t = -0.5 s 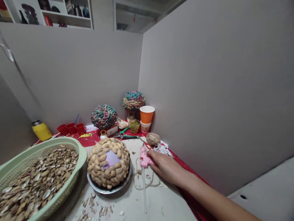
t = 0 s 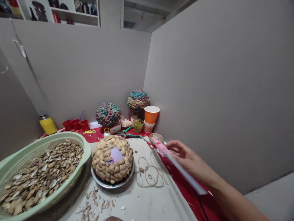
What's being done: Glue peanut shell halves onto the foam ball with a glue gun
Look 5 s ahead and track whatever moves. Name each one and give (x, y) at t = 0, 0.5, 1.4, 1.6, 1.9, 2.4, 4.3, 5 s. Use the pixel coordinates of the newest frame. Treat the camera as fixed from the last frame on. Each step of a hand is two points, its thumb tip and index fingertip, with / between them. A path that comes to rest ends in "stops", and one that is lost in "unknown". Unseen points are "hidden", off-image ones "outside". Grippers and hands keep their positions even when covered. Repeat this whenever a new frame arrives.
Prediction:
pink hot glue gun: (161, 147) (174, 150) (162, 146) (162, 147) (159, 149) (158, 151) stops
right hand: (168, 150)/(166, 148) (162, 152)/(161, 158) (152, 150)/(151, 156) (152, 150)/(150, 158) (150, 153)/(149, 160) (148, 155)/(148, 160) (146, 153)/(145, 149) (146, 154)/(146, 160)

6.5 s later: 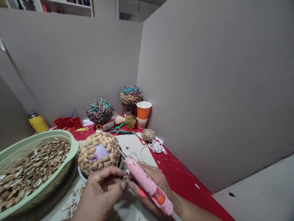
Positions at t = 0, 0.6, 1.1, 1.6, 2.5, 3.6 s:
pink hot glue gun: (146, 183) (144, 181) (146, 172) (151, 174) (147, 177) (145, 153)
peanut shell half: (126, 179) (126, 178) (129, 183) (130, 190) (128, 184) (107, 201)
left hand: (126, 183)/(125, 180) (126, 185)/(124, 182) (127, 184)/(125, 182) (132, 187)/(129, 188) (130, 188)/(123, 183) (104, 202)/(112, 201)
right hand: (130, 181)/(135, 184) (130, 180)/(139, 187) (129, 180)/(132, 185) (134, 184)/(130, 190) (128, 185)/(131, 186) (132, 155)/(131, 155)

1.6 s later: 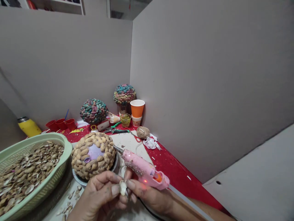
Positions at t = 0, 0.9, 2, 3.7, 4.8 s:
pink hot glue gun: (144, 170) (140, 174) (138, 150) (113, 165) (104, 176)
peanut shell half: (123, 188) (121, 182) (102, 201) (72, 164) (76, 168)
left hand: (124, 185)/(122, 186) (123, 186)/(117, 181) (100, 203)/(107, 201) (68, 163)/(70, 157) (74, 166)/(75, 156)
right hand: (127, 182)/(125, 188) (122, 183)/(125, 184) (125, 153)/(125, 153) (103, 183)/(110, 172) (101, 188)/(113, 179)

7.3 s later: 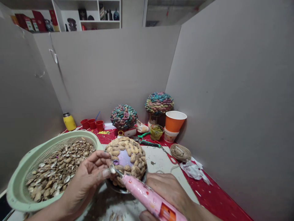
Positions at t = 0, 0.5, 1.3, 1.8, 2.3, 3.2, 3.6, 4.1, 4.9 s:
pink hot glue gun: (149, 198) (148, 198) (148, 200) (147, 199) (147, 199) (167, 171) (169, 164) stops
peanut shell half: (112, 169) (111, 167) (114, 169) (115, 171) (111, 167) (116, 174) (132, 169) hidden hidden
left hand: (111, 169)/(109, 158) (110, 168)/(107, 157) (112, 171)/(109, 159) (114, 171)/(111, 160) (111, 167)/(107, 156) (111, 177)/(107, 163) (124, 180)/(134, 175) (128, 174)/(140, 167) (135, 172)/(140, 175)
right hand: (143, 212)/(152, 207) (142, 215)/(152, 207) (140, 215)/(156, 209) (141, 212)/(156, 208) (141, 215)/(154, 208) (170, 178)/(174, 174) (166, 162)/(166, 155) (137, 150)/(137, 143) (137, 151)/(138, 143)

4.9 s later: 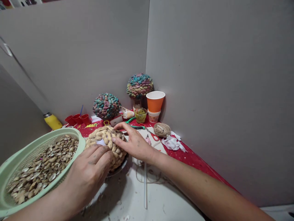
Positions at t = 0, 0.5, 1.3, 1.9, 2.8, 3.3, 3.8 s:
left hand: (109, 159)/(113, 161) (108, 154)/(112, 152) (105, 157)/(109, 151) (103, 160)/(107, 151) (100, 155)/(96, 135) stops
right hand: (113, 139)/(114, 131) (114, 139)/(114, 131) (114, 140)/(114, 132) (114, 147)/(113, 133) (113, 152)/(111, 134) stops

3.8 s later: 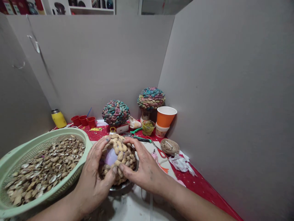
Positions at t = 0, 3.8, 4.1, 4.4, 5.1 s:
pink hot glue gun: (156, 158) (188, 170) (187, 181) (177, 206) outside
loose length of jute twine: (150, 198) (154, 186) (151, 188) (147, 193) (147, 203)
left hand: (112, 163)/(110, 141) outside outside/(134, 200) outside/(133, 182) outside
right hand: (126, 165)/(123, 144) (173, 173)/(174, 176) (168, 187)/(167, 190) (154, 216)/(151, 218) (260, 203)/(221, 196)

